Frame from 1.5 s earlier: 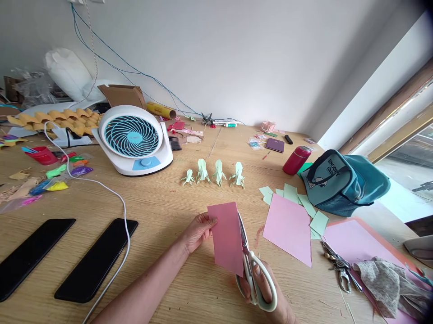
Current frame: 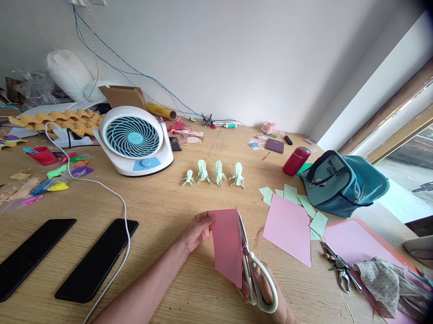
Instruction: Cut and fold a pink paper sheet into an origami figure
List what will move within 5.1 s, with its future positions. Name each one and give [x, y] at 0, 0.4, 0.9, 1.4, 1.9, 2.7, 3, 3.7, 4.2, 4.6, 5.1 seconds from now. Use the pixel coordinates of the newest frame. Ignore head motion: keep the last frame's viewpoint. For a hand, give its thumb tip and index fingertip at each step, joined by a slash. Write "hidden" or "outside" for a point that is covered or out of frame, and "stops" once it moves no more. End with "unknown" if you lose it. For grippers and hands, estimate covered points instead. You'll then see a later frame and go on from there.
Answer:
white-handled scissors: [249, 261] [248, 261] [249, 261] [251, 260] [251, 260] [286, 237] [293, 229] [296, 232] [297, 236] stops
pink origami paper sheet: [227, 245] [226, 244] [227, 248] [228, 247] [228, 248] [223, 230] [221, 228] [221, 228] [223, 230] stops
left hand: [216, 218]/[218, 216] [216, 217]/[218, 215] [218, 219]/[218, 220] [218, 220]/[218, 219] [218, 219]/[218, 219] [209, 209]/[212, 205] [207, 210]/[209, 205] [209, 208]/[211, 204] [211, 209]/[214, 205] stops
right hand: [253, 268]/[244, 295] [252, 267]/[243, 289] [254, 267]/[242, 291] [253, 266]/[245, 294] [255, 266]/[242, 286] [279, 236]/[272, 244] [292, 239]/[294, 236] [296, 236]/[294, 231] [257, 271]/[252, 247] [246, 223]/[239, 218] [241, 245]/[234, 242]

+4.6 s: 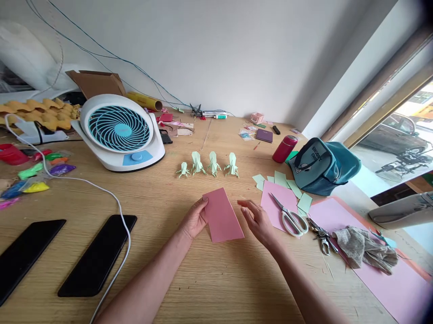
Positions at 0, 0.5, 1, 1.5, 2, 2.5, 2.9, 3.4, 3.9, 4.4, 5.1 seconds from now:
pink origami paper sheet: [223, 216] [222, 217] [222, 216] [212, 230] [213, 228] [214, 192] [219, 208] [220, 209] [221, 210] [223, 214] [230, 216]
pink paper square: hidden hidden hidden [225, 218] [226, 216] [225, 219] [252, 199] [261, 198] stops
left hand: [209, 198]/[212, 195] [210, 198]/[214, 196] [211, 198]/[211, 197] [214, 200]/[213, 199] [208, 197]/[211, 198] [202, 193]/[206, 194] [200, 193]/[203, 191] [201, 194]/[204, 191] [201, 194]/[204, 192] [205, 195]/[207, 194] [216, 202]/[211, 198]
right hand: [243, 207]/[236, 203] [240, 226]/[233, 225] [241, 234]/[234, 225] [240, 230]/[239, 235] [244, 226]/[242, 231] [245, 227]/[243, 226] [270, 212]/[268, 215] [277, 210]/[279, 206] [259, 218]/[258, 207] [240, 226]/[241, 232] [249, 218]/[250, 211]

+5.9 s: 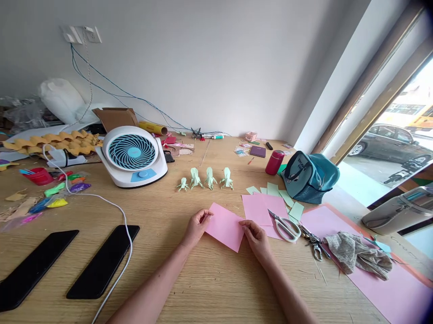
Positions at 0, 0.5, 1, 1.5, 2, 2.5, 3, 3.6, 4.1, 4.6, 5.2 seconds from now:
pink origami paper sheet: [225, 227] [224, 241] [221, 248] [216, 264] [220, 269] [217, 262] [225, 262] [226, 248] [214, 246] [219, 245] [224, 245]
left hand: [213, 217]/[213, 217] [211, 230]/[209, 230] [211, 239]/[212, 236] [212, 242]/[213, 240] [213, 244]/[219, 249] [208, 243]/[217, 248] [218, 250]/[225, 255] [225, 253]/[227, 260] [234, 269]/[236, 273] [233, 270]/[231, 273] [235, 270]/[233, 276]
right hand: [244, 225]/[239, 224] [234, 245]/[228, 234] [233, 259]/[226, 246] [228, 269]/[220, 260] [227, 269]/[220, 264] [229, 272]/[223, 271] [230, 269]/[222, 267] [229, 258]/[222, 256] [232, 252]/[229, 254] [233, 251]/[233, 236] [238, 254]/[244, 262]

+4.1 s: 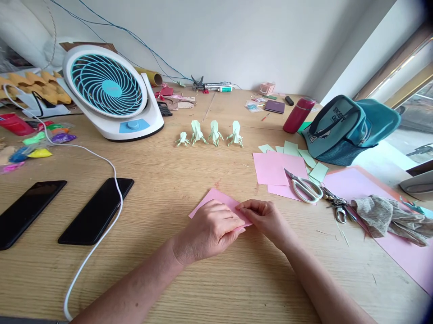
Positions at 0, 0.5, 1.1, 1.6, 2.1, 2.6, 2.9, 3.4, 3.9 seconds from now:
pink origami paper sheet: [218, 202] [223, 201] [229, 202] [231, 209] [230, 206] [242, 222] [235, 208] [231, 212] [234, 215]
left hand: [242, 226]/[244, 230] [240, 227]/[238, 230] [242, 227]/[239, 233] [248, 238]/[240, 245] [248, 232]/[243, 237] [236, 214]/[234, 218] [228, 203]/[225, 210] [231, 204]/[223, 213] [233, 205]/[222, 215]
right hand: [239, 209]/[236, 211] [240, 208]/[240, 194] [246, 212]/[252, 219] [247, 208]/[247, 216] [246, 207]/[241, 212] [241, 214]/[237, 216] [257, 199]/[247, 196] [248, 205]/[251, 202] [242, 209]/[238, 198]

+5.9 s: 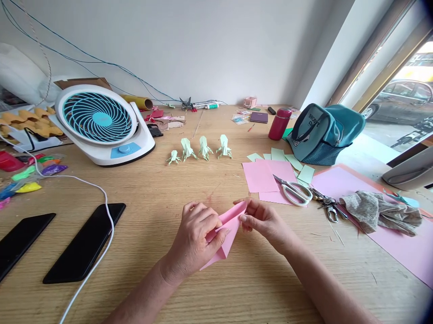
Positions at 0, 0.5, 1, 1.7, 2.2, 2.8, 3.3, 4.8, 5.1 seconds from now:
left hand: [225, 224]/[219, 235] [224, 226]/[220, 235] [228, 231]/[226, 234] [225, 228]/[223, 240] [225, 229]/[224, 240] [225, 229]/[225, 240] stops
right hand: [239, 217]/[236, 210] [238, 216]/[238, 219] [231, 223]/[231, 223] [237, 214]/[235, 220] [239, 213]/[238, 216] [243, 212]/[239, 212] [242, 211]/[241, 215] stops

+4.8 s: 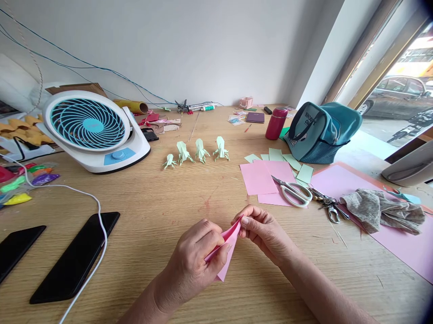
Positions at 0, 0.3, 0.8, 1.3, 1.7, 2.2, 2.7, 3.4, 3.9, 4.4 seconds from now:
pink origami paper sheet: [229, 248] [229, 247] [229, 248] [228, 250] [223, 245] [220, 238] [218, 240] [218, 242] [215, 246] [216, 252]
left hand: [223, 241]/[223, 255] [223, 241]/[224, 253] [224, 241]/[223, 256] [224, 242]/[223, 255] [218, 228]/[217, 242] [212, 223]/[210, 235] [212, 224]/[208, 234] [212, 225]/[218, 225] [213, 227]/[216, 235] [216, 231]/[219, 238]
right hand: [241, 219]/[242, 221] [242, 219]/[242, 222] [242, 219]/[243, 224] [242, 218]/[245, 225] [245, 211]/[247, 221] [242, 210]/[247, 223] [241, 212]/[247, 223] [239, 213]/[245, 224] [236, 221]/[238, 215] [232, 230]/[233, 229]

